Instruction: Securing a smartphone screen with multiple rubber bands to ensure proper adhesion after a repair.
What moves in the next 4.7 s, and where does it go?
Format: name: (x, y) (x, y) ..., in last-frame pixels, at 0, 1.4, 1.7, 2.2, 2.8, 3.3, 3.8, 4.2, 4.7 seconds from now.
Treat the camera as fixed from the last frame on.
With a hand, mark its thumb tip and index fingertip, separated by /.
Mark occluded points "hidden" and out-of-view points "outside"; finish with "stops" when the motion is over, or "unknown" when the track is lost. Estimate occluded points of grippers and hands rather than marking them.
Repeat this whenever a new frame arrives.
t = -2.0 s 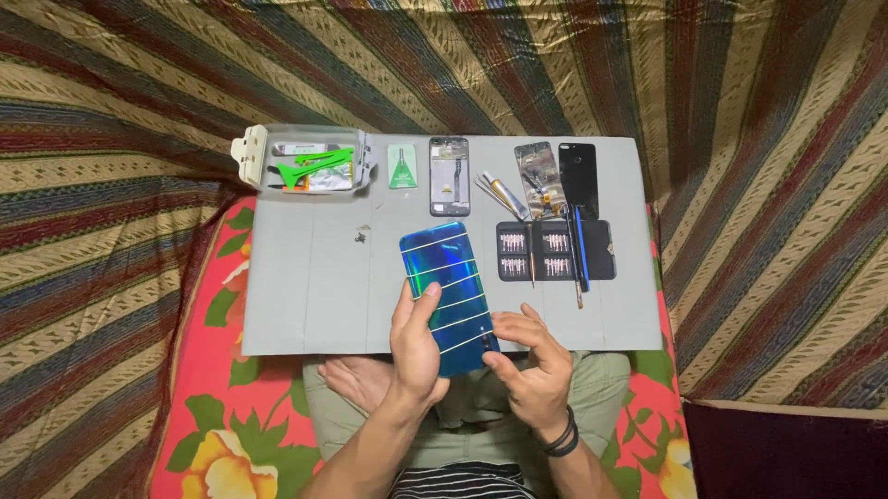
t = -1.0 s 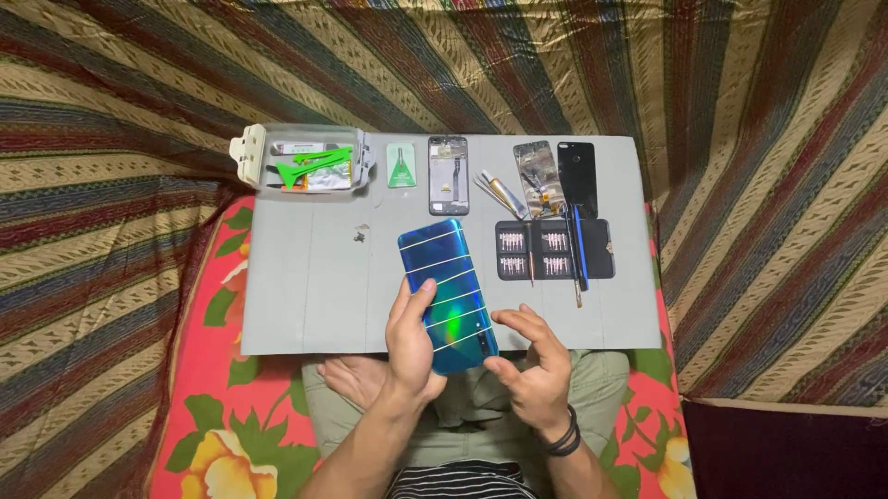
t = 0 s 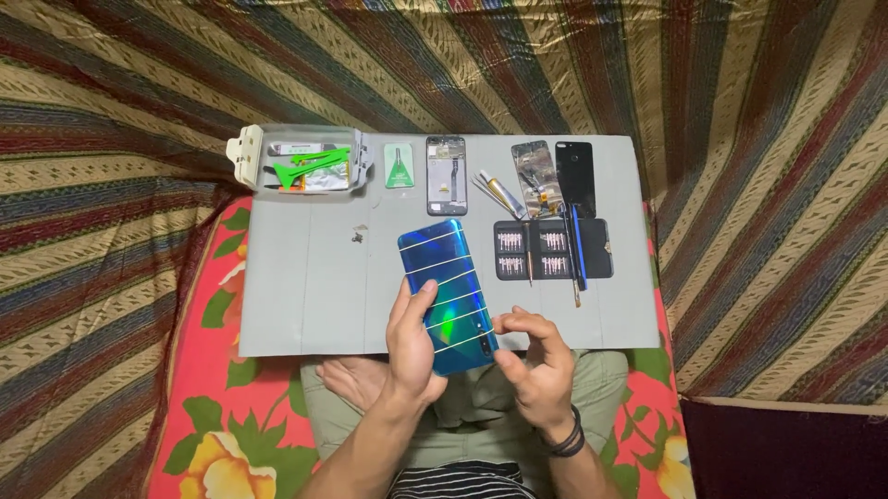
blue-green smartphone wrapped with rubber bands: (448, 297) (464, 283) (466, 284) (467, 288) (468, 290) (466, 290) (481, 299) (482, 305) (482, 308)
left hand: (428, 289)/(440, 272) (453, 306)/(459, 284) (457, 310)/(465, 286) (458, 313)/(465, 289) (458, 315)/(467, 295) (460, 314)/(467, 289) (457, 339)/(400, 253) (467, 338)/(456, 247) (465, 343)/(456, 255)
right hand: (494, 355)/(506, 323) (483, 346)/(520, 280) (484, 344)/(522, 279) (481, 344)/(519, 277) (474, 342)/(509, 274) (479, 351)/(515, 268) (499, 344)/(512, 261) (505, 348)/(511, 266) (503, 347)/(508, 271)

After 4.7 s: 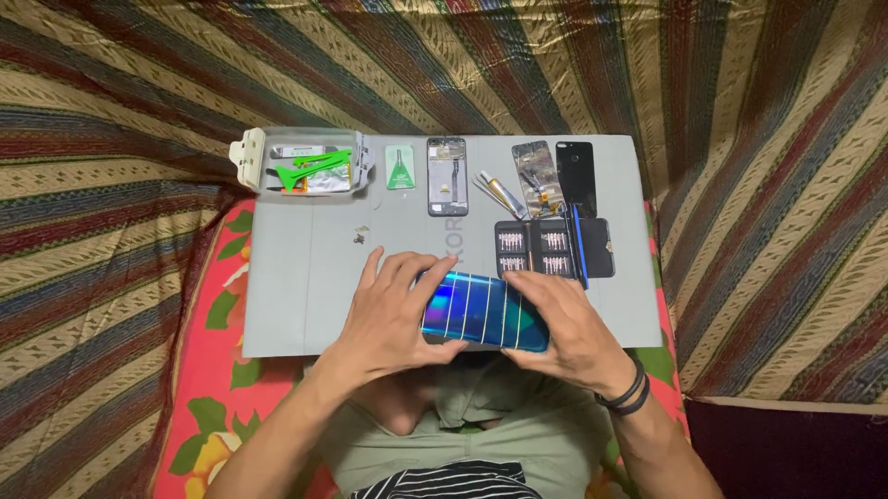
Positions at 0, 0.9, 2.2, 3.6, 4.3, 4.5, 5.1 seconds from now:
blue-green smartphone wrapped with rubber bands: (480, 309) (490, 328) (498, 321) (471, 320) (464, 308) (467, 316) (468, 344)
left hand: (464, 344)/(454, 256) (461, 363)/(455, 280) (445, 359)/(448, 276) (438, 314)/(428, 282) (433, 332)/(399, 295) (439, 340)/(404, 292) (475, 351)/(469, 334)
right hand: (501, 348)/(505, 272) (513, 360)/(510, 291) (522, 358)/(526, 285) (495, 367)/(536, 258) (511, 313)/(517, 280) (508, 329)/(509, 299) (491, 353)/(486, 336)

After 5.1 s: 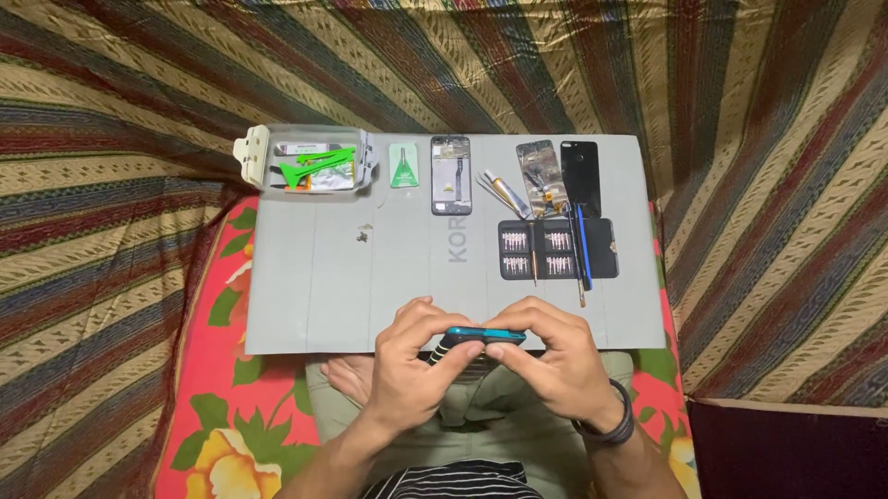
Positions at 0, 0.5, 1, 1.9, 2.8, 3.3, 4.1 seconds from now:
blue-green smartphone wrapped with rubber bands: (472, 342) (470, 342) (479, 349) (487, 360) (469, 373) (473, 351) (479, 360)
left hand: (478, 350)/(472, 333) (476, 345)/(470, 330) (479, 345)/(476, 319) (491, 352)/(485, 322) (445, 313)/(457, 305) (483, 337)/(472, 315) (484, 341)/(482, 325)
right hand: (494, 352)/(490, 335) (489, 344)/(483, 329) (500, 339)/(494, 326) (497, 341)/(505, 335) (508, 342)/(487, 315) (500, 338)/(493, 321) (497, 339)/(503, 335)

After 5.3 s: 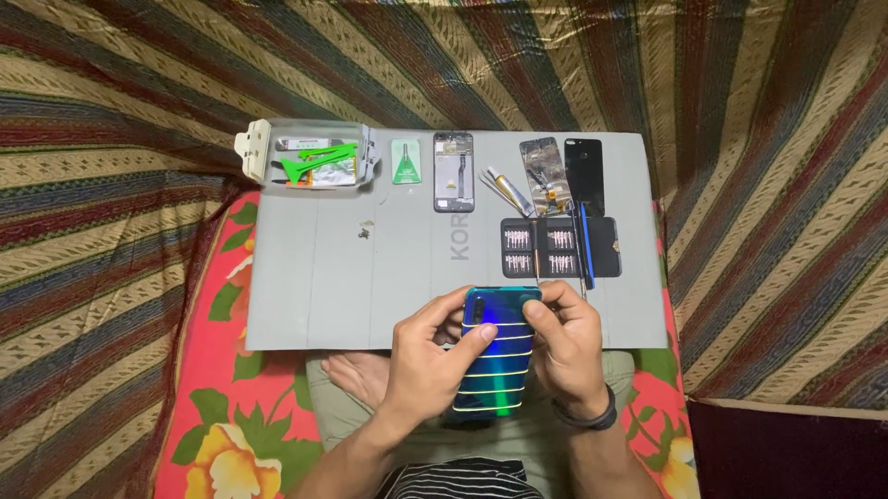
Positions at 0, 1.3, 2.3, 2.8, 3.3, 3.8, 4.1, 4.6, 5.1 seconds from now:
blue-green smartphone wrapped with rubber bands: (495, 349) (455, 301) (444, 299) (442, 295) (449, 299) (462, 331) (430, 332) (357, 306) (344, 298)
left hand: (490, 334)/(483, 292) (417, 275)/(419, 249) (404, 278)/(400, 247) (403, 285)/(393, 250) (416, 287)/(402, 254) (464, 305)/(457, 279) (436, 297)/(435, 294) (353, 270)/(355, 274) (332, 263)/(334, 269)
right hand: (531, 309)/(532, 305) (504, 386)/(505, 327) (498, 382)/(531, 331) (536, 329)/(519, 330) (521, 318)/(514, 324) (485, 292)/(488, 271) (445, 292)/(447, 276) (366, 251)/(366, 237) (364, 175)/(377, 178)

